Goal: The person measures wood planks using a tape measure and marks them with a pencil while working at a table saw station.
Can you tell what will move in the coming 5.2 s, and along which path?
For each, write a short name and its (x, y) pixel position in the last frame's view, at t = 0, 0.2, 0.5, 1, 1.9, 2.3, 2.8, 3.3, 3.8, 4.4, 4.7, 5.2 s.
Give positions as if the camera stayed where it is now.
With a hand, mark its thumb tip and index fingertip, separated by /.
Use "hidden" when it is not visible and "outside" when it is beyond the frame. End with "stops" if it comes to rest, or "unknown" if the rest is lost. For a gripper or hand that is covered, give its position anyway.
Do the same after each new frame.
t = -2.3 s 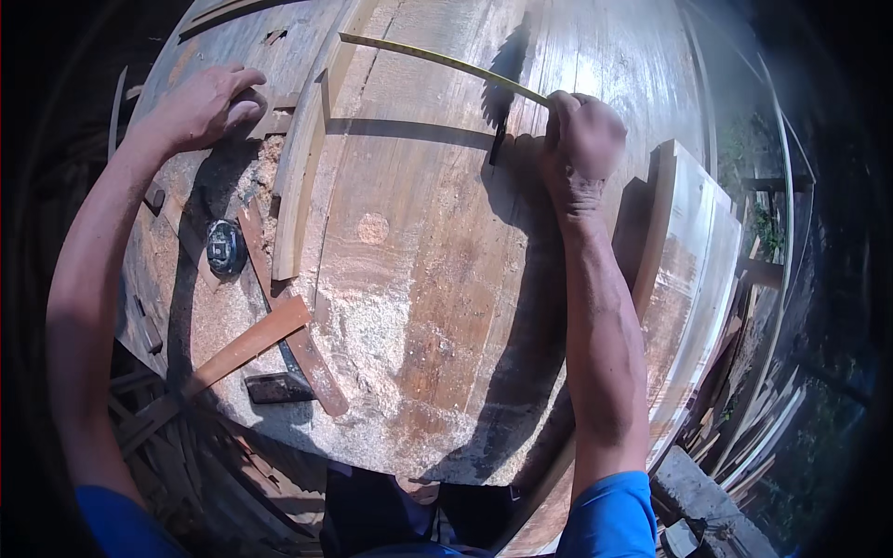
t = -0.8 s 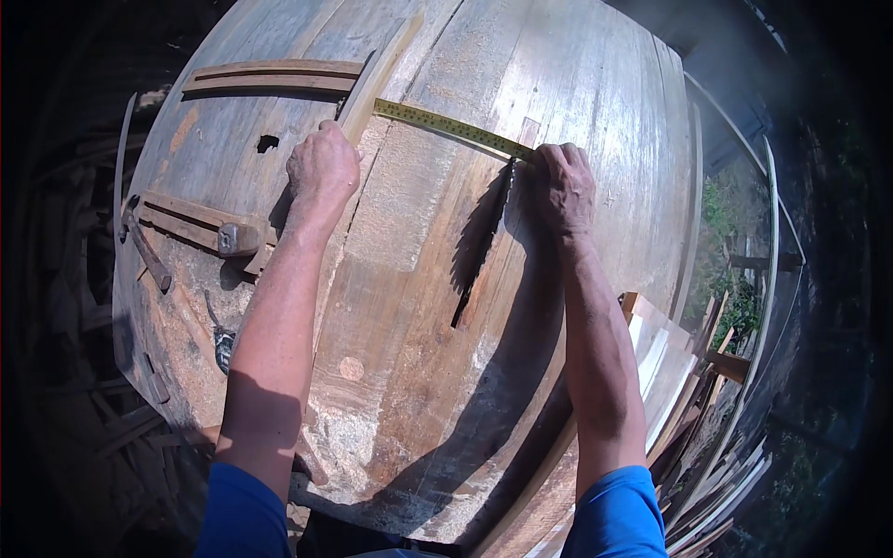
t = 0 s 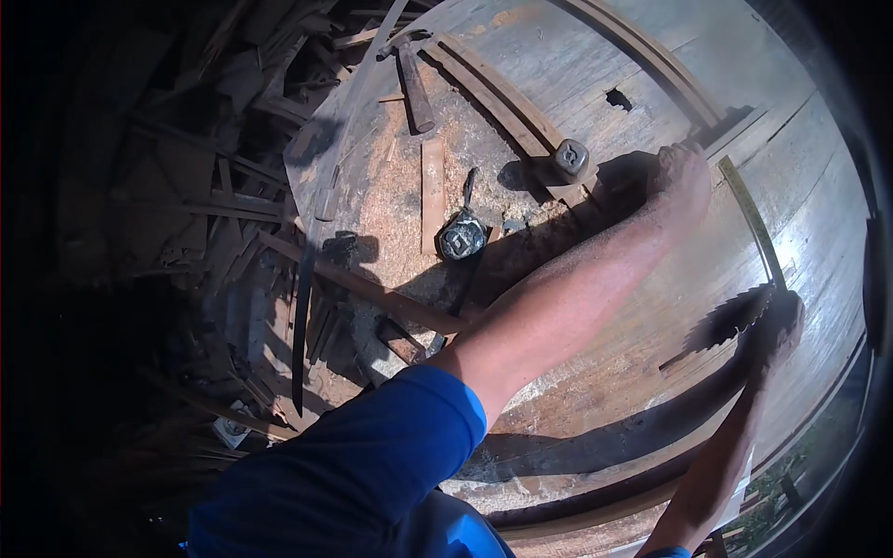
yellow measuring tape strip: (754, 220) (743, 212) (742, 214) (739, 209) (739, 214) (742, 218) (741, 216) (789, 223) (693, 272) stops
long wooden saw fence: (684, 165) (651, 180) (646, 174) (644, 172) (648, 177) (650, 176) (650, 175) (656, 178) (613, 193) (590, 228) (586, 234) (597, 252)
left hand: (688, 170)/(684, 156) (679, 167)/(670, 154) (676, 165)/(667, 153) (674, 168)/(662, 147) (674, 172)/(665, 152) (671, 170)/(666, 154) (671, 168)/(664, 154) (682, 173)/(676, 151) (695, 174)/(691, 146) (654, 232)/(668, 214) (652, 234)/(665, 220) (656, 247)/(669, 242)
right hand: (773, 297)/(776, 298) (779, 291)/(780, 293) (780, 291)/(780, 291) (778, 289)/(778, 288) (778, 293)/(779, 292) (777, 296)/(780, 294) (778, 297)/(780, 289) (795, 311)/(796, 311) (724, 369)/(729, 365) (714, 365)/(719, 362) stops

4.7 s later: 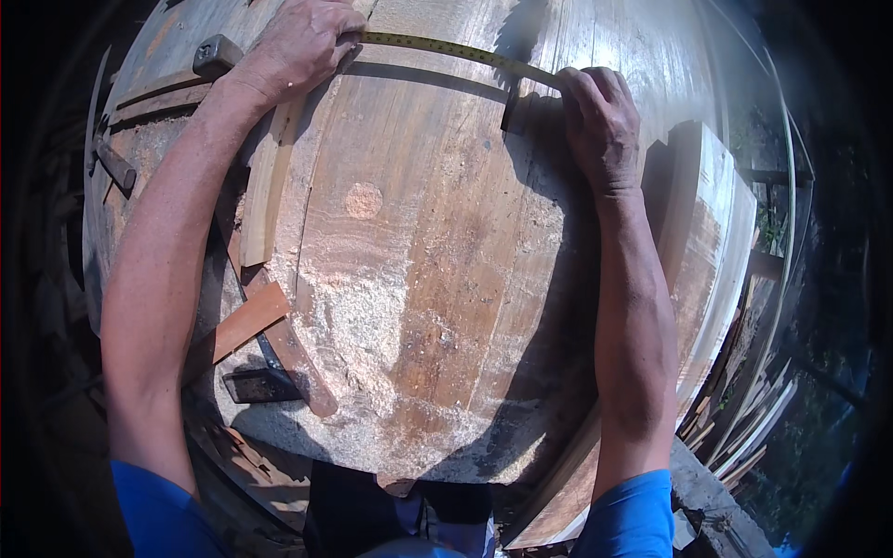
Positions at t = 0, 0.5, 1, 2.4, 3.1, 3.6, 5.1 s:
yellow measuring tape strip: (463, 52) (464, 52) (470, 50) (196, 118) stops
thin orange-brown wood strip: (216, 343) (216, 343) (216, 343) (186, 398) (175, 127) (186, 185) (90, 306)
long thin grey wood strip: (91, 133) (91, 133) (91, 133) (48, 303) hidden hidden hidden
long wooden saw fence: (290, 100) (305, 95) (332, 25) stops
left hand: (358, 37)/(362, 17) (367, 36)/(378, 23) (150, 231)/(144, 192) (131, 425)/(115, 410) (126, 317)/(111, 296) (130, 307)/(120, 270) (147, 443)/(144, 423)
right hand: (564, 88)/(564, 80) (567, 93)/(563, 82) (593, 91)/(592, 78) (224, 403)/(198, 388) (172, 198)/(189, 172) (208, 350)/(219, 328) (338, 326)/(358, 260)

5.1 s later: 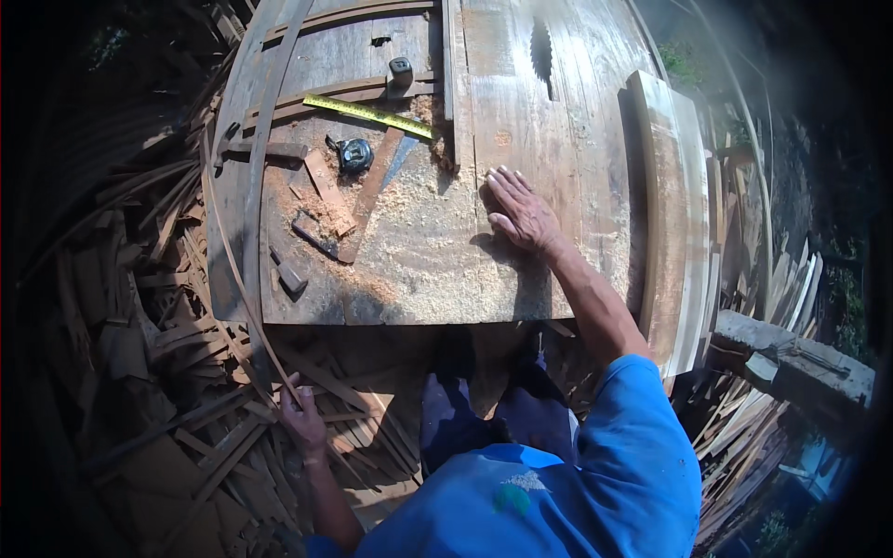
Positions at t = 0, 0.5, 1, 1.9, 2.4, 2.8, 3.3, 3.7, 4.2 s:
thin orange-brown wood strip: (234, 272) (336, 412) (536, 267) outside hidden hidden hidden hidden hidden
wide brown and white plank: (675, 223) (675, 223) (675, 223) (640, 204) (593, 260) (590, 262) (583, 263) (590, 261) (575, 284)
left hand: (303, 388)/(295, 374) (420, 492)/(406, 481) (570, 395)/(573, 359) (607, 295)/(606, 303) (519, 363)/(513, 338) (514, 363)/(502, 341) (516, 346)/(497, 346) (520, 345)/(497, 352) (516, 389)/(500, 403)
right hand: (489, 216)/(493, 175) (543, 242)/(555, 203) (551, 437)/(564, 396) (541, 525)/(544, 531) (699, 444)/(719, 445) (739, 390)/(757, 387) (741, 380)/(764, 380) (742, 374)/(765, 371) (578, 393)/(597, 360)

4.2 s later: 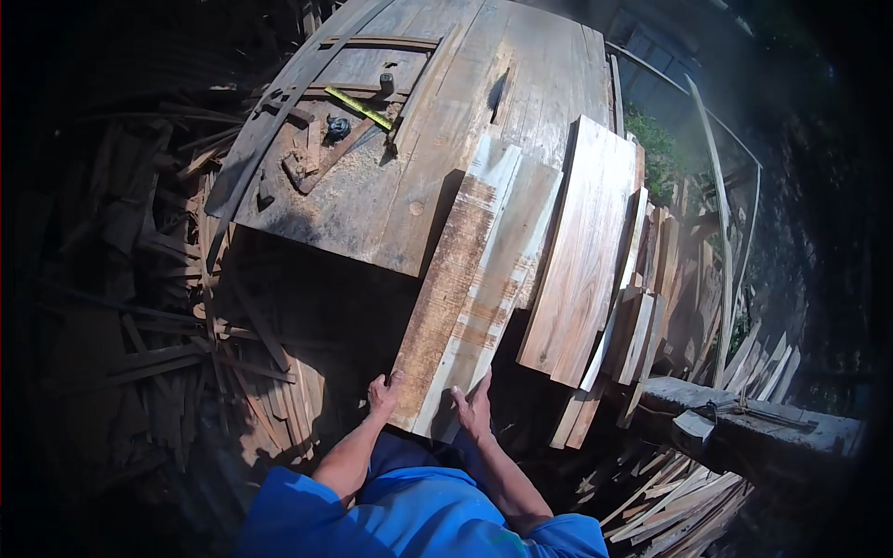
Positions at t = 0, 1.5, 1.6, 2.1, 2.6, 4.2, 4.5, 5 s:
wide brown and white plank: (474, 279) (415, 213) (415, 211) (418, 207) (415, 192) hidden (435, 144) (439, 134)
left hand: (402, 372)/(387, 387) (358, 285)/(354, 305) (357, 284)/(353, 303) (361, 277)/(355, 296) (374, 282)/(343, 266) unknown
right hand: (455, 388)/(488, 367) (422, 286)/(456, 269) (422, 284)/(455, 268) unknown

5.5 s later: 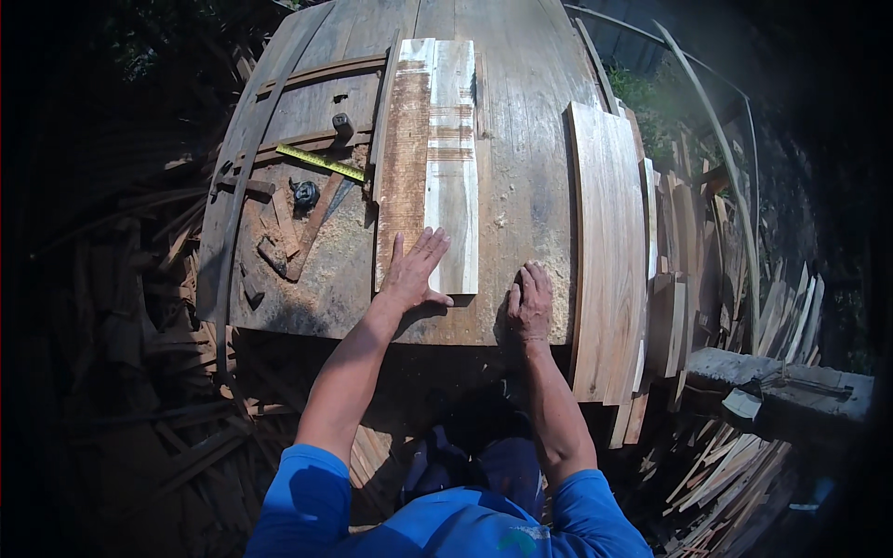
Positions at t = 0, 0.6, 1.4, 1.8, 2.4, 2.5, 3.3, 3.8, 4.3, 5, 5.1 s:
wide brown and white plank: (428, 160) (432, 141) (437, 116) (437, 97) (444, 74) (444, 72) (443, 54) (447, 29) outside outside outside
right hand: (517, 287)/(524, 268) (516, 292)/(522, 271) (544, 209)/(555, 190) (544, 205)/(555, 189) (545, 206)/(555, 191) (545, 206)/(555, 190) (543, 201)/(551, 179) (543, 175)/(549, 152) (544, 170)/(548, 150) (550, 164)/(549, 145) (560, 150)/(559, 130)

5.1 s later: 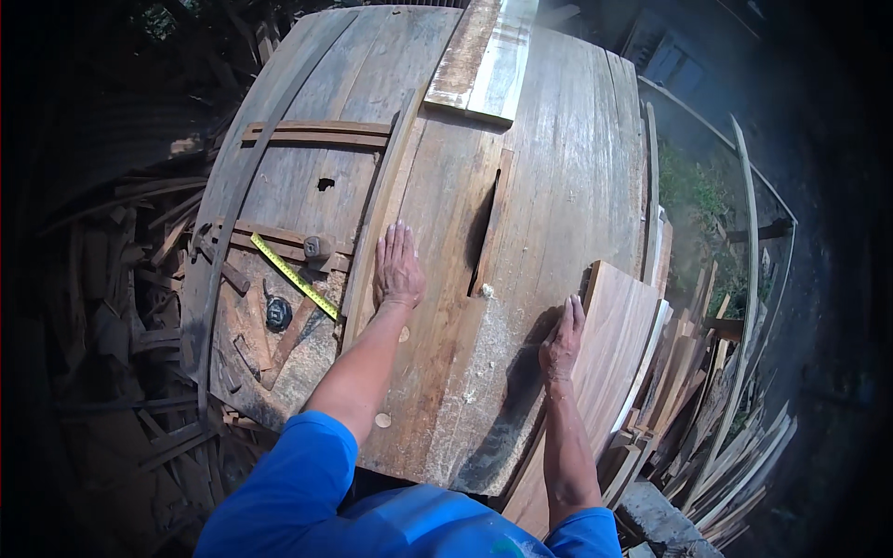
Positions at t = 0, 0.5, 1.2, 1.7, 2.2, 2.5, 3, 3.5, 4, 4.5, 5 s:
wide brown and white plank: (486, 56) (495, 44) (505, 56) (509, 45) (509, 39) (515, 37) (514, 30) (581, 70) (617, 407) (568, 486) (567, 484)
right hand: (567, 319)/(574, 296) (469, 78)/(464, 65) (543, 100)/(571, 106) (531, 91)/(560, 93) (490, 115)/(481, 76) (503, 117)/(491, 79) (511, 80)/(485, 63) (611, 128)/(602, 111) (546, 509)/(553, 489) outside outside

